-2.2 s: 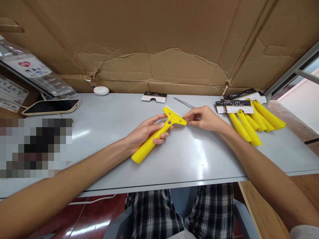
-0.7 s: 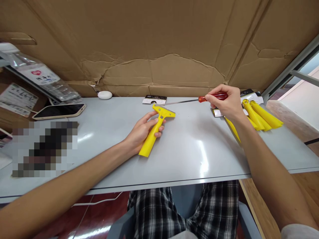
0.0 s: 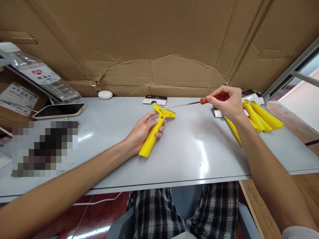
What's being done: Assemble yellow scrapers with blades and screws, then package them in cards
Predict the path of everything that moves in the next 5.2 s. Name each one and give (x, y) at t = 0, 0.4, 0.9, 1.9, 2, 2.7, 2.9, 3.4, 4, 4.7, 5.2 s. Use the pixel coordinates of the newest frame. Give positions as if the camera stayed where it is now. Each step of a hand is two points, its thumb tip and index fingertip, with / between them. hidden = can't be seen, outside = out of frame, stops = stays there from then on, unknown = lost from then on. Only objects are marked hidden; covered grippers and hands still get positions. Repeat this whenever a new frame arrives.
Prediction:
red-handled screwdriver: (199, 102) (199, 102) (184, 84) (182, 76) (182, 74) (183, 75) (184, 77) stops
right hand: (203, 97)/(211, 99) (204, 98)/(211, 100) (184, 85)/(195, 77) (189, 76)/(193, 59) (188, 72)/(192, 58) (190, 73)/(192, 60) (187, 71)/(193, 64) (197, 76)/(189, 57) (193, 74)/(194, 59) (195, 76)/(194, 60) (189, 73)/(198, 62)

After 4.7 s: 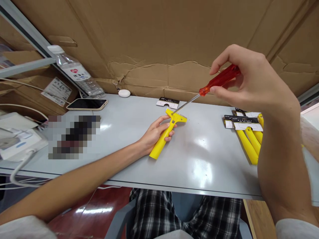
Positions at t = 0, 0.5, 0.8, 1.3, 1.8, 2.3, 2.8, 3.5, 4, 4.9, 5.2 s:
right hand: (213, 91)/(215, 78) (208, 88)/(219, 81) (214, 92)/(218, 78) (208, 86)/(218, 78) (208, 88)/(216, 75) (211, 91)/(212, 76) (212, 95)/(210, 77) (213, 96)/(209, 77) (209, 91)/(215, 85) (210, 89)/(213, 83) (213, 97)/(209, 80)

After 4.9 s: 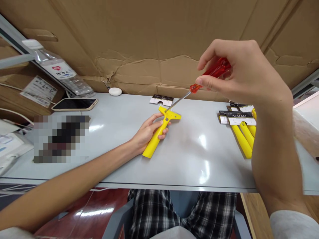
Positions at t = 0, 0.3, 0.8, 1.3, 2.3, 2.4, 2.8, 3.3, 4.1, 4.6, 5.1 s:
right hand: (200, 83)/(203, 75) (204, 91)/(198, 72) (199, 84)/(201, 72) (200, 87)/(198, 68) (199, 90)/(200, 70) (201, 93)/(198, 71) (202, 92)/(200, 78) (200, 95)/(196, 70) (198, 92)/(195, 67) (197, 91)/(199, 71) (200, 92)/(197, 68)

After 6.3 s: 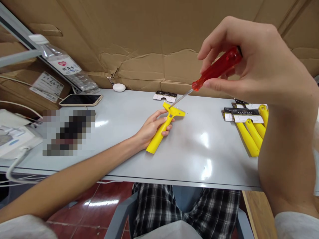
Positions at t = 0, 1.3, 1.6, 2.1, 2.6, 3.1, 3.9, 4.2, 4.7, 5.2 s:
yellow scraper: (163, 128) (163, 128) (163, 128) (162, 128) (162, 129) (162, 129) (163, 128) (168, 129) (179, 135) (184, 137)
red-handled screwdriver: (197, 86) (196, 87) (191, 88) (190, 86) (193, 87) (192, 87) (201, 82) (213, 82) (200, 113) (197, 109)
left hand: (170, 119)/(169, 111) (169, 118)/(168, 111) (169, 118)/(168, 112) (170, 119)/(168, 112) (169, 118)/(168, 113) (169, 118)/(169, 113) (170, 118)/(170, 111) (172, 119)/(171, 109) (174, 120)/(175, 109) (179, 122)/(183, 114)
right hand: (208, 90)/(203, 62) (206, 89)/(204, 64) (200, 81)/(203, 76) (204, 86)/(201, 61) (200, 81)/(202, 72) (200, 79)/(206, 79) (210, 70)/(213, 65) (225, 76)/(226, 78) (210, 117)/(209, 115) (200, 118)/(198, 112)

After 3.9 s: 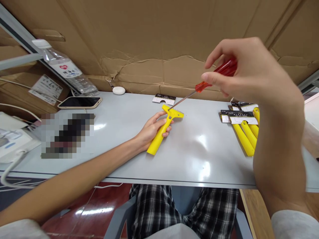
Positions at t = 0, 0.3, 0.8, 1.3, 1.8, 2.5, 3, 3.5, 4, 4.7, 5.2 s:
yellow scraper: (163, 129) (168, 130) (178, 136) (183, 138) stops
red-handled screwdriver: (200, 88) (209, 87) (198, 115) (195, 111) (201, 117) stops
left hand: (170, 120)/(169, 113) (171, 120)/(170, 111) (174, 122)/(174, 111) (178, 124)/(181, 116) (169, 130)/(174, 121) (165, 142)/(165, 129) (165, 143)/(165, 130) (163, 141)/(165, 133) (159, 108)/(161, 106) (160, 103)/(159, 99) (162, 104)/(158, 98)
right hand: (208, 76)/(210, 71) (221, 81)/(222, 83) (208, 119)/(207, 116) (199, 120)/(196, 114) (194, 129)/(192, 119) (195, 142)/(198, 127) (193, 142)/(198, 127) (194, 142)/(197, 128) (192, 127)/(195, 126) (191, 123)/(191, 123) (189, 126)/(187, 126)

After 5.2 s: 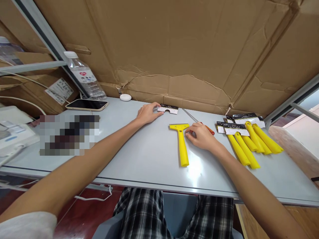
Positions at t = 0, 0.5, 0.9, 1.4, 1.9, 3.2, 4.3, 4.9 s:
yellow scraper: (182, 143) (182, 143) (182, 143) (182, 143) (182, 143) (178, 140) (173, 126) (174, 127)
black and white packaging card: (168, 109) (171, 109) (169, 106) (183, 116) (185, 123) (188, 128) (181, 141) (179, 143)
left hand: (163, 112)/(160, 107) (165, 112)/(161, 106) (164, 111)/(162, 105) (177, 119)/(174, 107) (179, 117)/(175, 109) (177, 125)/(176, 121) (171, 115)/(167, 110) (173, 117)/(168, 113)
right hand: (188, 134)/(186, 134) (187, 134)/(185, 134) (187, 133)/(184, 133) (192, 122)/(193, 117) (194, 119)/(194, 117) (191, 126)/(188, 124) (184, 138)/(179, 136) (182, 139)/(177, 136)

